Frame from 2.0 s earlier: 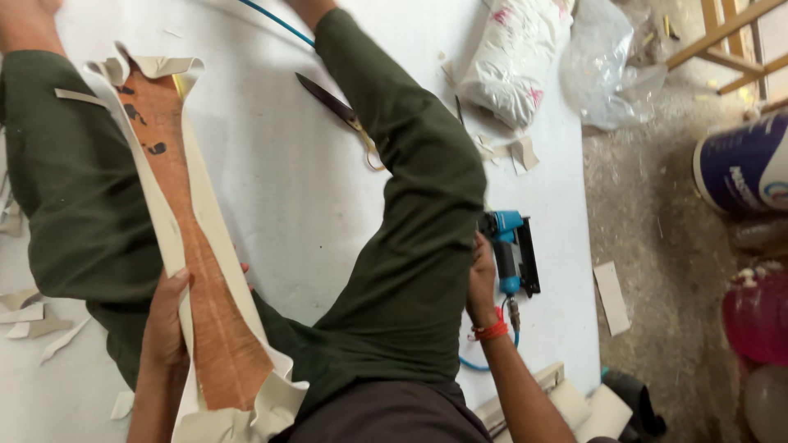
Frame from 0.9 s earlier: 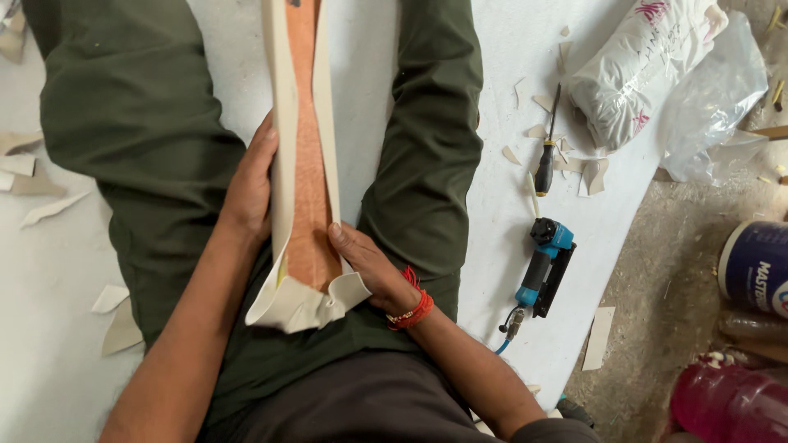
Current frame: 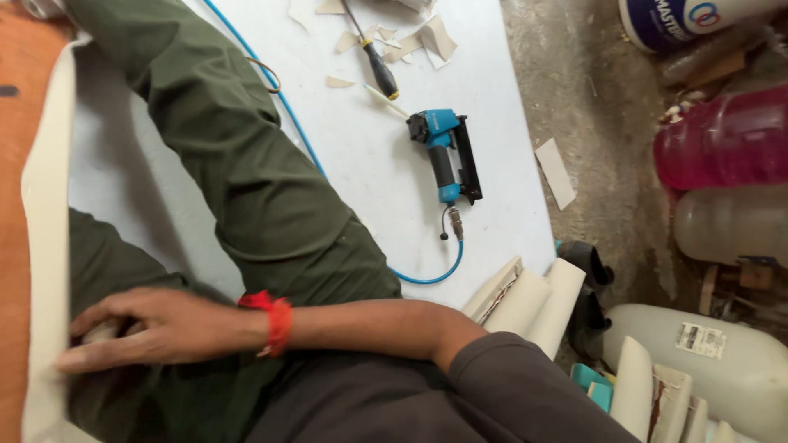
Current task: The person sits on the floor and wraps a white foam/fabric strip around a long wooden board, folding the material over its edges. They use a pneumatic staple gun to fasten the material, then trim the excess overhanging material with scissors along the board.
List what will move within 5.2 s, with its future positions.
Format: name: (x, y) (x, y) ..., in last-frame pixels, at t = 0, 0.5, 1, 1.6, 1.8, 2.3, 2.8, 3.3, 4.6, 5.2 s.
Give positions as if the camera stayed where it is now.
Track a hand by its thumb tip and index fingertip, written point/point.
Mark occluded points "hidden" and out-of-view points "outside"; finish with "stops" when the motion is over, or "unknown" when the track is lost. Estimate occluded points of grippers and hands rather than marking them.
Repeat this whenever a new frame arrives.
wooden board wrapped in cream fabric: (25, 215) (46, 295) (65, 366) outside (2, 405) (14, 394) (13, 390) (14, 392) (43, 378) (67, 368)
large brass-handled scissors: (256, 71) (256, 71) (199, 51) (220, 96) (199, 315) (91, 395) (103, 378) (97, 380) (61, 400) (82, 399)
right hand: (88, 356)/(92, 337) (348, 148)/(344, 151) (255, 80)/(259, 72) (299, 113)/(321, 133) (295, 274)/(297, 264) (213, 328)/(265, 288) (220, 341)/(246, 288) (204, 337)/(241, 287) (169, 353)/(218, 295) (200, 363)/(227, 305)

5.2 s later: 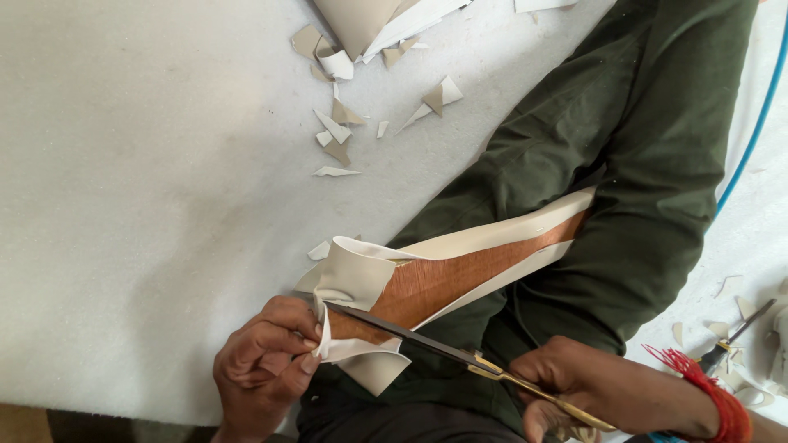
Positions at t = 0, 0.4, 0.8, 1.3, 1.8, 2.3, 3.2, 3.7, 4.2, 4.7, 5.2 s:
wooden board wrapped in cream fabric: (441, 279) (439, 283) (447, 281) (445, 280) (448, 278) (450, 275) (445, 286) (445, 286) (442, 284) (429, 280) (425, 279)
large brass-handled scissors: (485, 367) (511, 374) (494, 355) (503, 332) (500, 322) (498, 311) (542, 355) (532, 316) (532, 285) (516, 272) (509, 266)
left hand: (318, 356)/(305, 354) (317, 366)/(299, 343) (378, 318)/(364, 294) (374, 300)/(367, 298) (375, 306)/(370, 301) (370, 301)/(365, 296) (346, 360)/(357, 339) (360, 358)/(371, 347) (365, 356)/(370, 348) (362, 353)/(366, 348) (360, 353)/(364, 351)
right hand: (515, 427)/(555, 418) outside/(550, 410) (502, 435)/(537, 386) (519, 386)/(557, 360) (516, 375)/(551, 343) (525, 351)/(555, 334) outside/(593, 376) (581, 388)/(599, 334) (607, 307)/(592, 283) (578, 291)/(570, 254) (586, 259)/(566, 241)

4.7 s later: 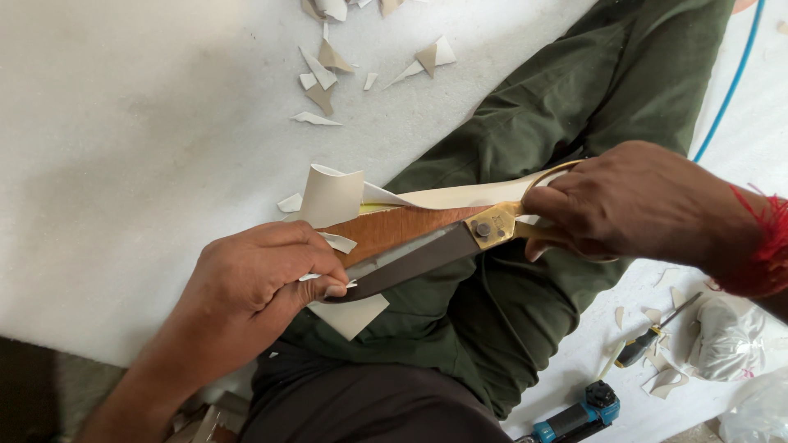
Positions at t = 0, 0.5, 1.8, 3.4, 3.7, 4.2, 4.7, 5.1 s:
wooden board wrapped in cream fabric: (404, 225) (400, 224) (391, 225) hidden (437, 162) (433, 155) (427, 147) (423, 145)
large brass-handled scissors: (488, 228) (482, 222) (467, 213) (462, 366) (523, 297) (510, 230) (500, 209) (487, 219)
right hand: (544, 248)/(541, 212) (554, 218)/(538, 200) (555, 191)/(523, 172) (476, 432)/(470, 411) (541, 355)/(537, 344) (549, 289)/(548, 271) (552, 253)/(560, 250) (520, 266)/(550, 256)

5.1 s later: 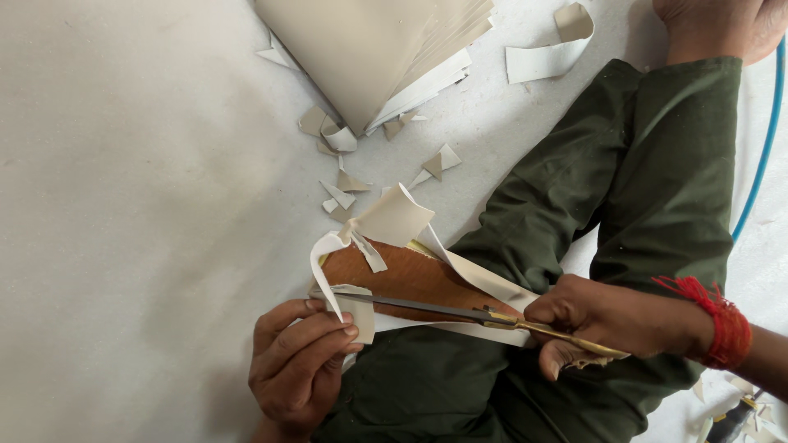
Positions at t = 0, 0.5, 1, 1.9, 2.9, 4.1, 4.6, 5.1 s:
wooden board wrapped in cream fabric: (416, 283) (417, 284) (416, 284) (421, 284) (417, 279) (340, 255) (390, 233) (390, 233)
large brass-handled scissors: (500, 320) (498, 323) (495, 324) (498, 327) (493, 327) (547, 428) (507, 407) (557, 434)
left hand: (362, 338)/(352, 327) (338, 351)/(326, 339) (321, 357)/(317, 342) (303, 350)/(306, 346) (309, 350)/(312, 340) (208, 279)/(226, 269) (436, 363)/(425, 347) (381, 436)/(373, 413)
right hand: (537, 372)/(571, 355) (551, 379)/(579, 359) (542, 383)/(575, 364) (546, 388)/(583, 371) (535, 381)/(573, 380) outside outside (686, 140)/(651, 165)

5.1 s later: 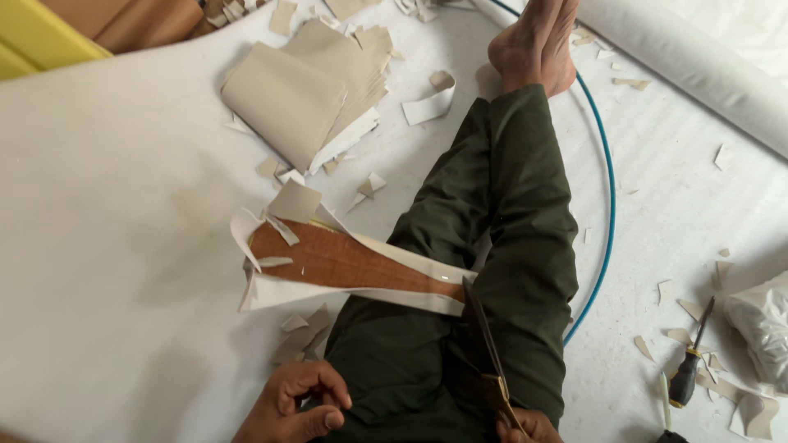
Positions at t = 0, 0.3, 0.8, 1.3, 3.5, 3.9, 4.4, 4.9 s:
wooden board wrapped in cream fabric: (345, 263) (345, 263) (362, 264) (360, 264) (442, 275) (442, 275) (442, 275) (350, 257)
large brass-handled scissors: (497, 390) (494, 389) (457, 387) (438, 379) hidden hidden (430, 360) (423, 393)
left hand: (337, 410)/(335, 403) (158, 411)/(197, 405) (319, 246)/(275, 165) (286, 221)/(284, 200) (428, 132)/(438, 111) (612, 40)/(618, 20) (242, 313)/(241, 302) (276, 293)/(257, 284)
right hand: (512, 136)/(503, 159) outside/(537, 20) outside outside outside/(533, 18) outside/(619, 4) (432, 401)/(442, 409) (426, 436)/(436, 426)

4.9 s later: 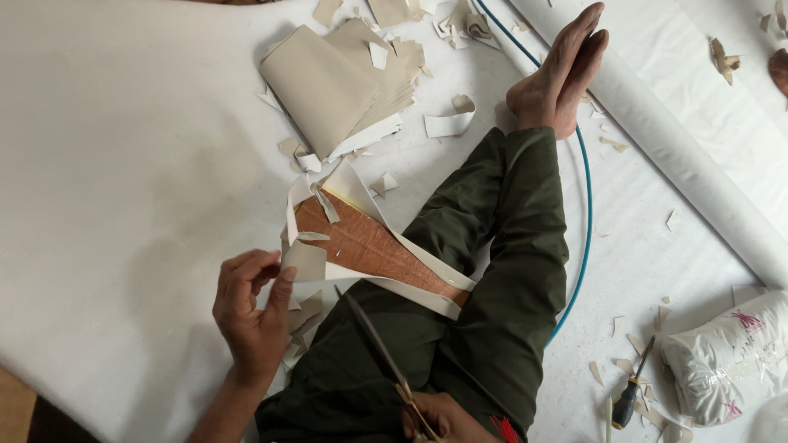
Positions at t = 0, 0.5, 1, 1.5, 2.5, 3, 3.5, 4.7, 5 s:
large brass-handled scissors: (405, 393) (400, 369) (384, 369) (359, 348) (371, 339) (369, 341) (419, 353) hidden hidden
left hand: (292, 270)/(276, 258) (304, 288)/(274, 258) (308, 276)/(299, 265) (306, 281)/(299, 276) (306, 283)/(301, 281) (303, 284)/(299, 282) (297, 287)/(280, 272) (643, 136)/(634, 114) (644, 140)/(636, 118)
right hand: (408, 433)/(412, 426) (400, 414)/(410, 418) (383, 411)/(391, 409) (347, 421)/(368, 384) (356, 391)/(390, 383) (360, 387)/(392, 379) (483, 92)/(498, 106) (646, 191)/(653, 208) unknown

